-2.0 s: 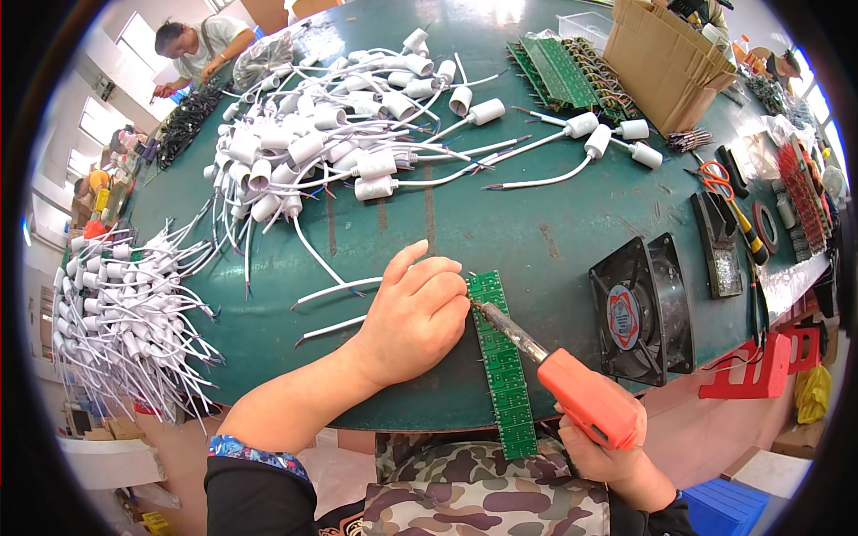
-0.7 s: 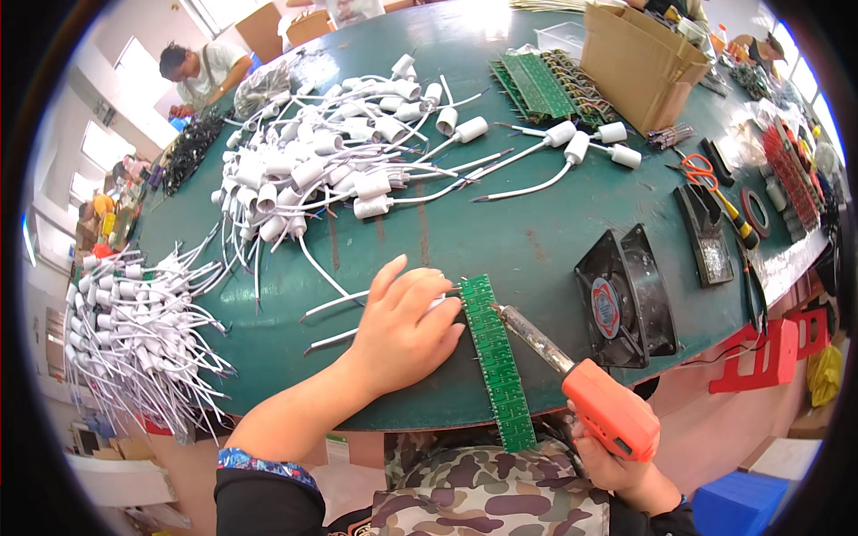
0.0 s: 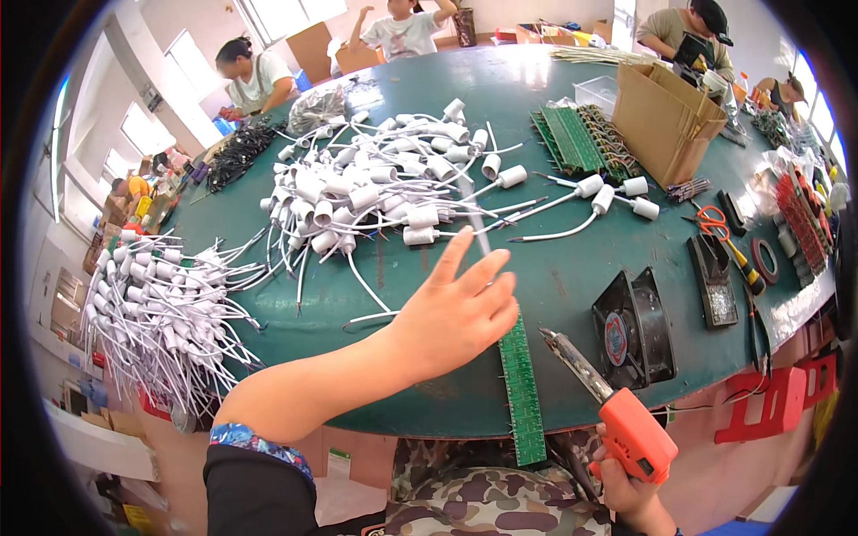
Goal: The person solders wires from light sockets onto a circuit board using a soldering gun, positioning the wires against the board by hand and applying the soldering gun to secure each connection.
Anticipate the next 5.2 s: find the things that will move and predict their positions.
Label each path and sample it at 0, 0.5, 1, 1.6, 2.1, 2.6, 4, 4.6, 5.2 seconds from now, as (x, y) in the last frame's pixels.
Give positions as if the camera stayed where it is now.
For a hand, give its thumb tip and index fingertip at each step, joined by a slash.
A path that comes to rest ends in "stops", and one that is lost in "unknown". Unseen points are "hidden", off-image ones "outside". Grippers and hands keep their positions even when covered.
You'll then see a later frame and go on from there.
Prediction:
orange soldering gun: (629, 427) (629, 425) (629, 433) (617, 442) (605, 440) (599, 429) (602, 429) (597, 423) (589, 422)
white light socket with cable: (418, 236) (422, 232) (401, 216) (448, 346) (465, 350) (476, 334) hidden (477, 337) (479, 339)
left hand: (490, 318)/(503, 306) (414, 257)/(415, 232) (392, 231)/(384, 199) (436, 358)/(453, 331) (473, 355)/(477, 343) (484, 347)/(487, 338) unknown
right hand: (609, 458)/(615, 427) (607, 459)/(610, 429) (602, 465)/(608, 437) (592, 470)/(594, 451) (573, 474)/(596, 438) (569, 464)/(589, 428) (573, 466)/(588, 434) (568, 462)/(596, 418) (561, 461)/(591, 415)

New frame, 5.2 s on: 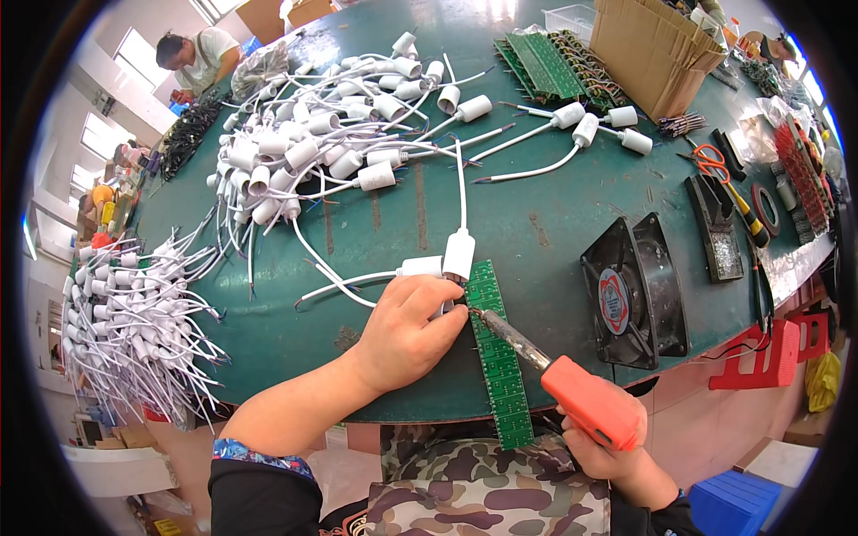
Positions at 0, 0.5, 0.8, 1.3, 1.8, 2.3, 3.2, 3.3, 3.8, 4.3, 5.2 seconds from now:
orange soldering gun: (582, 395) (578, 399) (595, 406) (605, 408) (616, 414) (616, 411) (609, 421) (607, 422) (602, 416) (590, 411) (600, 415)
white light socket with cable: (377, 176) (377, 176) (377, 176) (377, 176) (377, 176) (380, 181) (423, 350) (423, 337) (443, 321) stops
left hand: (452, 327)/(459, 312) (451, 327)/(460, 312) (453, 327)/(460, 312) (452, 323)/(462, 309) (418, 310)/(432, 291) (380, 198)/(382, 165) (426, 346)/(432, 336) (430, 341)/(434, 333) (451, 334)/(453, 328) stops
right hand: (552, 439)/(583, 389) (554, 435)/(584, 388) (565, 441)/(589, 399) (568, 449)/(589, 410) (596, 444)/(593, 425) (587, 447)/(593, 424) (571, 462)/(604, 417) (567, 464)/(601, 417) (567, 459)/(598, 412) (563, 447)/(589, 402) (567, 452)/(594, 408)

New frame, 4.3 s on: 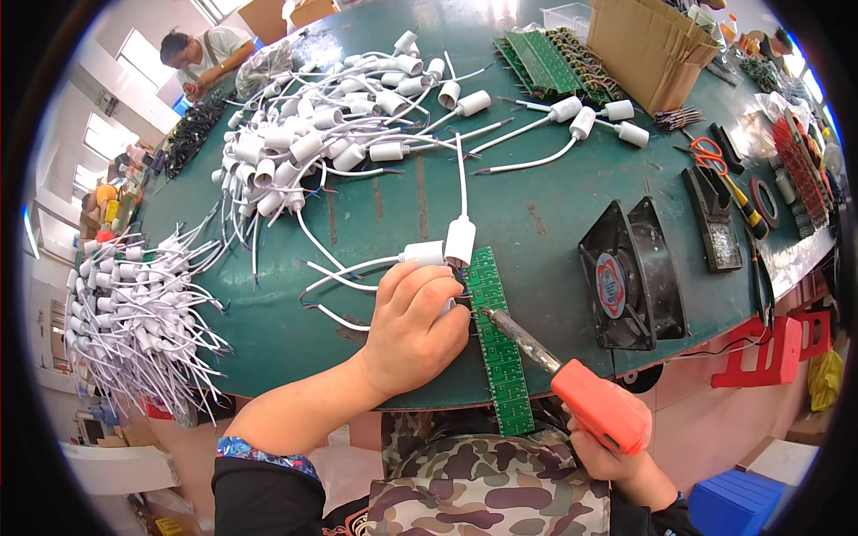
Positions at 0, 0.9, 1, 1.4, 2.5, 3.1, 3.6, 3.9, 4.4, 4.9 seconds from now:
orange soldering gun: (590, 399) (601, 403) (606, 402) (604, 401) (601, 402) (592, 401) (587, 397) (585, 395) (608, 399) (606, 398)
left hand: (457, 323)/(460, 314) (457, 322)/(458, 315) (457, 322)/(458, 315) (457, 323)/(461, 316) (438, 310)/(444, 304) (455, 322)/(465, 314) stops

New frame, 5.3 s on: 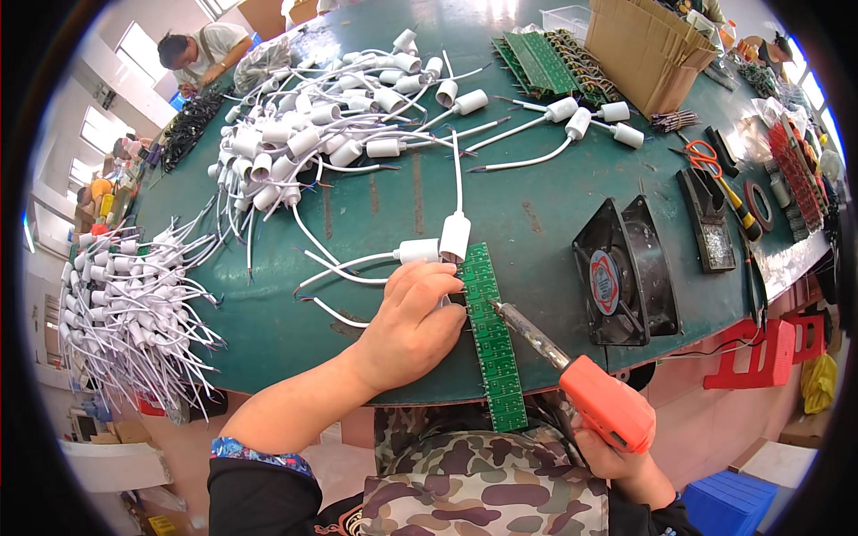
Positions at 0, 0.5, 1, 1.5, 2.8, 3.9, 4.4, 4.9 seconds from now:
orange soldering gun: (597, 395) (583, 397) (578, 396) (610, 399) (640, 402) (648, 426) (619, 437) (603, 422)
white light socket with cable: (442, 300) (444, 302) (444, 303) (445, 305) (472, 272) (467, 278) stops
white light socket with cable: (471, 102) (471, 102) (471, 102) (471, 102) (471, 102) outside (417, 328) (438, 333)
left hand: (452, 321)/(459, 313) (450, 322)/(457, 314) (451, 323)/(458, 315) (452, 323)/(459, 315) (463, 300)/(473, 286) (459, 12)/outside (426, 324)/(430, 314) (450, 331)/(449, 324)
right hand: (565, 438)/(588, 394) (557, 435)/(583, 389) (556, 433)/(582, 389) (577, 438)/(585, 410) (618, 437)/(618, 402) (611, 457)/(613, 418) (589, 460)/(591, 452) (574, 456)/(584, 425)

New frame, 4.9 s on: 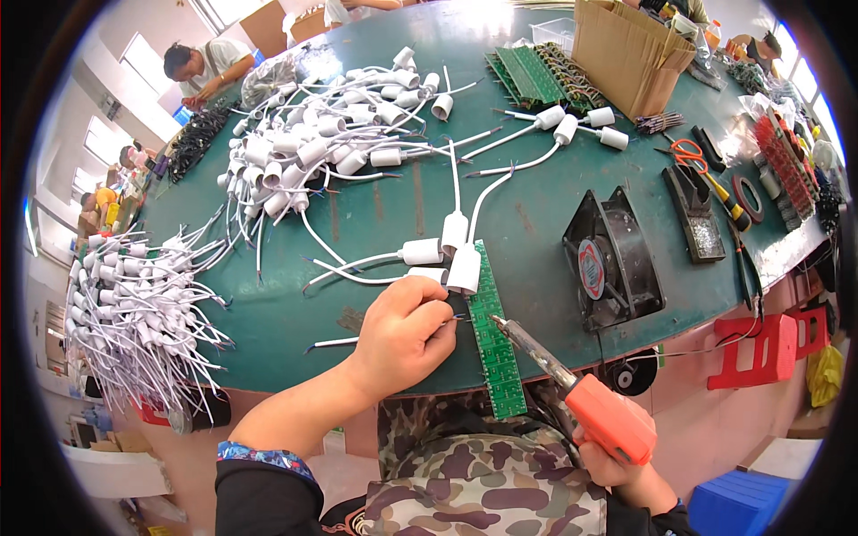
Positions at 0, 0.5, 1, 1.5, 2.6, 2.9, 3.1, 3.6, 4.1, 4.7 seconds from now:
orange soldering gun: (602, 411) (588, 399) (579, 396) (577, 397) (597, 404) (597, 405) (593, 403) (582, 395) (578, 394) (593, 402)
right hand: (575, 447)/(583, 414) (561, 436)/(582, 388) (556, 434)/(580, 386) (553, 432)/(577, 385) (568, 444)/(586, 401) (564, 443)/(589, 395) (562, 444)/(589, 394) (560, 433)/(579, 386) (556, 433)/(576, 381) (560, 443)/(588, 393)

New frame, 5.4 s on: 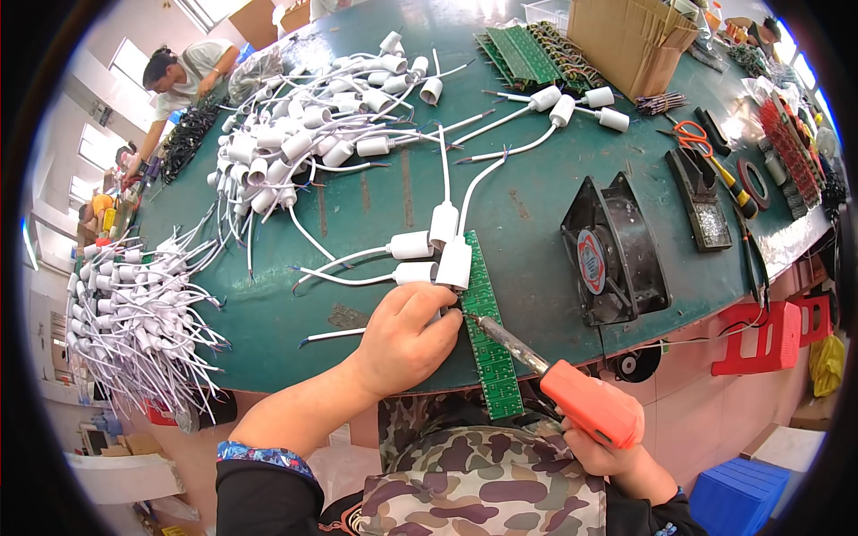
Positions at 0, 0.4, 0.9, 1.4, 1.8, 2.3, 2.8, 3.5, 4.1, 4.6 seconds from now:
orange soldering gun: (581, 397) (578, 396) (600, 402) (577, 395) (580, 396) (600, 401) (603, 404) (653, 415) (681, 405) (684, 398)
white light socket with cable: (373, 146) (373, 146) (373, 146) (373, 146) (373, 146) (373, 146) (373, 146) (373, 146) (390, 86) (407, 40)
right hand: (556, 437)/(577, 386) (555, 433)/(577, 387) (570, 441)/(586, 401) (553, 433)/(575, 386) (555, 434)/(577, 389) (565, 444)/(593, 393) (570, 444)/(601, 393) (613, 451)/(624, 413) (652, 445)/(653, 399) (661, 441)/(666, 393)

